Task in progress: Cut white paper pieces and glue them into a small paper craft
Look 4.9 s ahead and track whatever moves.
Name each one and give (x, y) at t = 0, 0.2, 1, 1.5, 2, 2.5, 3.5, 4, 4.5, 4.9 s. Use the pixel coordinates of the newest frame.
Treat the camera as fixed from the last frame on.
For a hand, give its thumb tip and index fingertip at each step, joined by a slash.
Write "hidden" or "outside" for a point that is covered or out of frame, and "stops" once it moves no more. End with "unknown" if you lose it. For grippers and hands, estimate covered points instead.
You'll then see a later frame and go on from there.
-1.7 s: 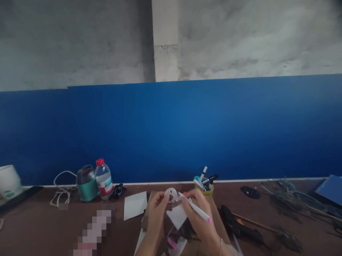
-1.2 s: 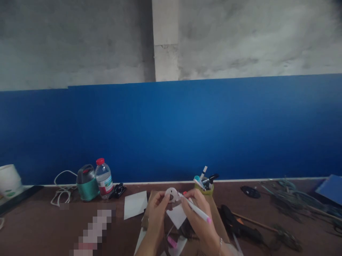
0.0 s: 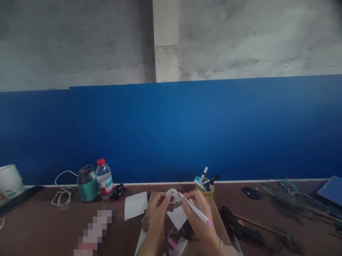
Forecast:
small white paper craft figure: (173, 196) (173, 195) (172, 194) (173, 195) (172, 195) (172, 195) (173, 196) (172, 195) (172, 198) (180, 200)
white and pink marker: (196, 210) (196, 209) (197, 210) (196, 209) (196, 208) (196, 211) (197, 210) (197, 211) (202, 203) (200, 202)
left hand: (171, 194)/(171, 196) (172, 194)/(171, 197) (171, 194)/(171, 196) (172, 194)/(171, 197) (171, 194)/(170, 196) (171, 194)/(171, 196) (172, 194)/(171, 197) (171, 194)/(171, 197) (171, 194)/(171, 195) (172, 191)/(180, 198)
right hand: (185, 199)/(186, 203) (185, 199)/(186, 202) (185, 199)/(186, 203) (185, 199)/(186, 203) (185, 198)/(187, 202) (185, 199)/(186, 203) (185, 199)/(186, 203) (185, 200)/(185, 203) (191, 192)/(188, 189) (186, 196)/(185, 190)

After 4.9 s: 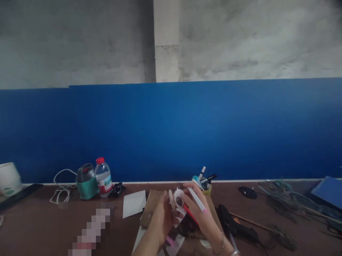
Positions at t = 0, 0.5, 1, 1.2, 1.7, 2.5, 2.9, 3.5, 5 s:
white and pink marker: (197, 200) (196, 203) (192, 206) stops
left hand: (170, 190)/(178, 196) (177, 196)/(174, 202) (177, 196)/(171, 205) stops
right hand: (184, 194)/(183, 188) (188, 191)/(184, 193) (180, 198)/(182, 201) stops

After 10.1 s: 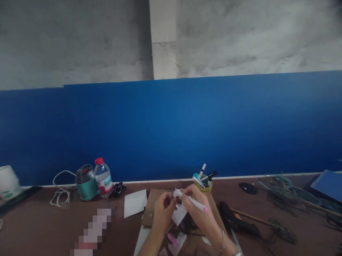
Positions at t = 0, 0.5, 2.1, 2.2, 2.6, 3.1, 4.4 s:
small white paper craft figure: (178, 195) (175, 192) (176, 192) (171, 188) (159, 177) (157, 178) (182, 185)
white and pink marker: (194, 202) (198, 197) (195, 196) (196, 197) (194, 197) (193, 197) (199, 195)
left hand: (177, 197)/(174, 204) (175, 193)/(172, 200) (175, 197)/(175, 196) unknown
right hand: (184, 197)/(185, 199) (187, 188)/(188, 187) (184, 193)/(184, 188) (185, 191)/(185, 188) (184, 192)/(184, 190) (185, 191)/(184, 191) (186, 191)/(186, 186)

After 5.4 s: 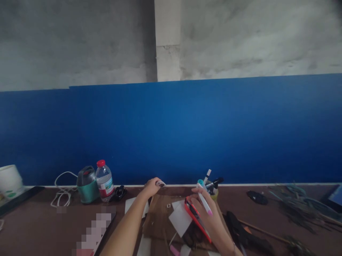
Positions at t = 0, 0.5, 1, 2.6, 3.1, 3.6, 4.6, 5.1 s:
white and pink marker: (205, 203) (204, 203) (205, 203) hidden (205, 215) (197, 202) (212, 190) (215, 193)
pink marker cap: (175, 250) (175, 250) (175, 250) (182, 212) (184, 218) (182, 206) hidden hidden
left hand: (159, 188)/(161, 184) (160, 183)/(159, 184) (159, 183)/(157, 179) (181, 211)/(181, 212) (189, 214)/(185, 218) (182, 206)/(181, 209) (159, 206)/(160, 201) (172, 213)/(170, 215)

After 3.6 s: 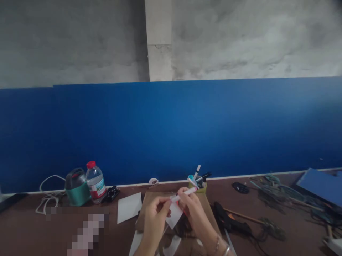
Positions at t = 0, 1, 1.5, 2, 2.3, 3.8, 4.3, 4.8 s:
white and pink marker: (184, 194) (199, 183) (202, 186) stops
red utility knife: (184, 207) (184, 207) (184, 207) (182, 198) (176, 203) (180, 189) stops
small white paper piece: (174, 216) (174, 216) (170, 211) (164, 196) (170, 214) (166, 197) hidden hidden
left hand: (173, 200)/(172, 203) (152, 203)/(152, 199) (165, 209)/(162, 211) (159, 191)/(162, 194) (169, 195)/(169, 201) (166, 198)/(158, 188) unknown
right hand: (179, 191)/(180, 198) (203, 188)/(207, 186) (204, 198)/(210, 200) (190, 212)/(188, 207) (193, 203)/(183, 196) (179, 191)/(178, 188) (178, 193)/(176, 187) (184, 188)/(180, 181)

